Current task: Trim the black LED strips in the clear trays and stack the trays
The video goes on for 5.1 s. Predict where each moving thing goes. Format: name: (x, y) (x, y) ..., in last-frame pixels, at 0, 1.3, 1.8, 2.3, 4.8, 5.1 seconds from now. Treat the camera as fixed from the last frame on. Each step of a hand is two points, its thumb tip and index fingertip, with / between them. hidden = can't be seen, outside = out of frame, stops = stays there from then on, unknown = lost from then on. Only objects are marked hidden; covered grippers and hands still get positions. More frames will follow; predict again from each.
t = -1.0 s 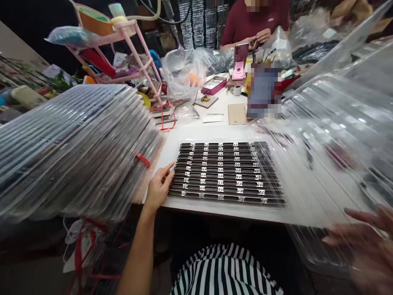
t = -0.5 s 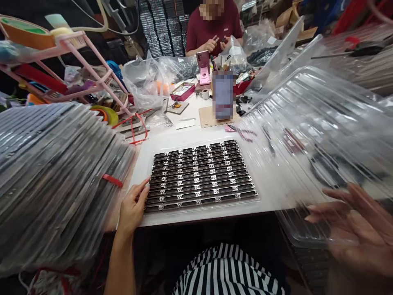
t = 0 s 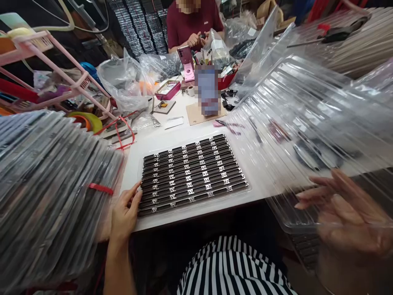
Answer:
clear ribbed plastic tray: (310, 139) hidden hidden (321, 129) hidden (190, 174)
left hand: (142, 191)/(141, 180) (136, 197)/(137, 183) (136, 198)/(137, 184) (138, 194)/(137, 182) (135, 199)/(135, 184) (120, 195)/(132, 183)

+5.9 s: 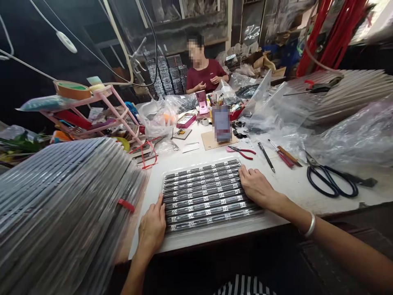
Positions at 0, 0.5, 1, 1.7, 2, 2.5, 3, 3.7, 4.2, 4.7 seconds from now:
clear ribbed plastic tray: (206, 194) (227, 231) (226, 236) (215, 210) (213, 209) (213, 207) (214, 200) stops
clear ribbed plastic tray: (206, 199) (227, 238) (225, 219) (213, 198) (212, 199) (213, 195) (56, 167) (42, 125) (33, 170) (35, 165)
set of black LED strips: (206, 196) (227, 233) (226, 225) (213, 203) (212, 202) (212, 200) (214, 196) stops
left hand: (162, 205)/(163, 195) (164, 258)/(166, 235) (152, 229)/(157, 214) (167, 192)/(163, 203) (165, 212)/(161, 205) (162, 212)/(162, 201) (62, 213)/(18, 195) (74, 194)/(17, 184) (65, 179)/outside (167, 219)/(160, 203)
right hand: (247, 177)/(238, 170) (283, 207)/(262, 193) (283, 196)/(267, 186) (240, 173)/(254, 180) (252, 192)/(252, 177) (255, 193)/(250, 180) (261, 186)/(255, 175) (262, 191)/(256, 185) (262, 194)/(257, 186) (262, 191)/(258, 182)

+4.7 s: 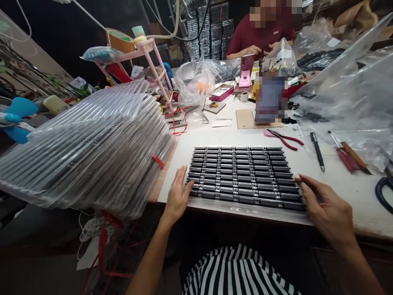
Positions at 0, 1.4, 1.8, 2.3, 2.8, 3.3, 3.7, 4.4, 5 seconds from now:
clear ribbed plastic tray: (241, 178) (239, 181) (239, 180) (240, 178) (239, 176) (234, 178) (233, 176) (238, 170) (239, 169)
set of black LED strips: (241, 175) (239, 177) (239, 177) (240, 176) (240, 173) (234, 175) (233, 173) (238, 169) (239, 169)
left hand: (192, 181)/(186, 166) (187, 173)/(187, 163) (187, 174)/(189, 164) (192, 167)/(195, 158) (193, 162)/(196, 156) (189, 156)/(189, 150) (186, 151)/(186, 146) (178, 147)/(180, 142) (178, 147)/(181, 142)
right hand: (302, 186)/(299, 175) (306, 187)/(303, 177) (302, 188)/(301, 179) (299, 179)/(299, 170) (293, 182)/(291, 168) (296, 169)/(291, 162) (289, 156)/(282, 149) (313, 150)/(301, 144) (318, 150)/(302, 144)

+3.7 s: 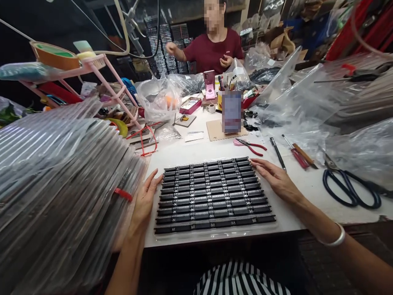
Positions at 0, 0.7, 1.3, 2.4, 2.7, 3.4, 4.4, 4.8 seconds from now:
clear ribbed plastic tray: (211, 197) (214, 192) (215, 190) (216, 196) (211, 189) stops
left hand: (157, 178)/(158, 170) (145, 177)/(149, 168) (145, 177)/(149, 169) (159, 218)/(152, 196) (177, 229)/(161, 199) (204, 225)/(185, 194) (176, 223)/(159, 196) (175, 223)/(161, 199)
right hand: (257, 167)/(250, 159) (274, 160)/(264, 154) (278, 158)/(266, 154) (268, 195)/(263, 178) (262, 196)/(259, 180) (265, 195)/(258, 181) (273, 194)/(265, 181) (271, 194)/(263, 180)

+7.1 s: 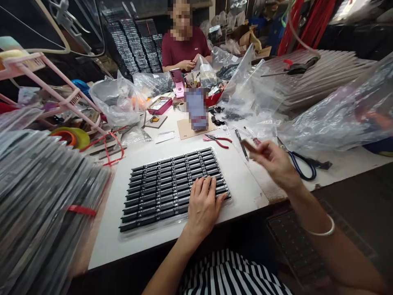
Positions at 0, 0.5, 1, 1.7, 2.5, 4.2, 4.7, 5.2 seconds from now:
brown-handled knife: (251, 148) (247, 156) (220, 154) (220, 153) (216, 156) (223, 149) (236, 160) (253, 173)
right hand: (252, 152)/(257, 151) (238, 158)/(241, 155) (215, 157)/(212, 140) (215, 157)/(214, 142) (214, 162)/(207, 146) (219, 147)/(218, 137) unknown

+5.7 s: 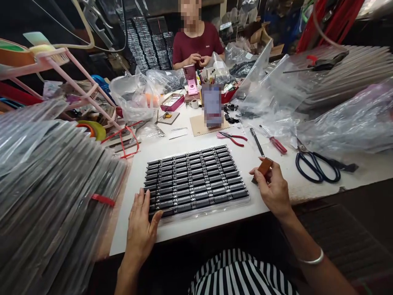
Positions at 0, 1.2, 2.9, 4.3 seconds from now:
clear ribbed plastic tray: (25, 119) (25, 119) (25, 119) (157, 188)
brown-handled knife: (262, 170) (256, 163) hidden hidden
left hand: (160, 209)/(147, 190) (159, 225)/(143, 204) (142, 234)/(131, 208) (78, 257)/(109, 214)
right hand: (255, 172)/(259, 159) (249, 163)/(256, 153) unknown

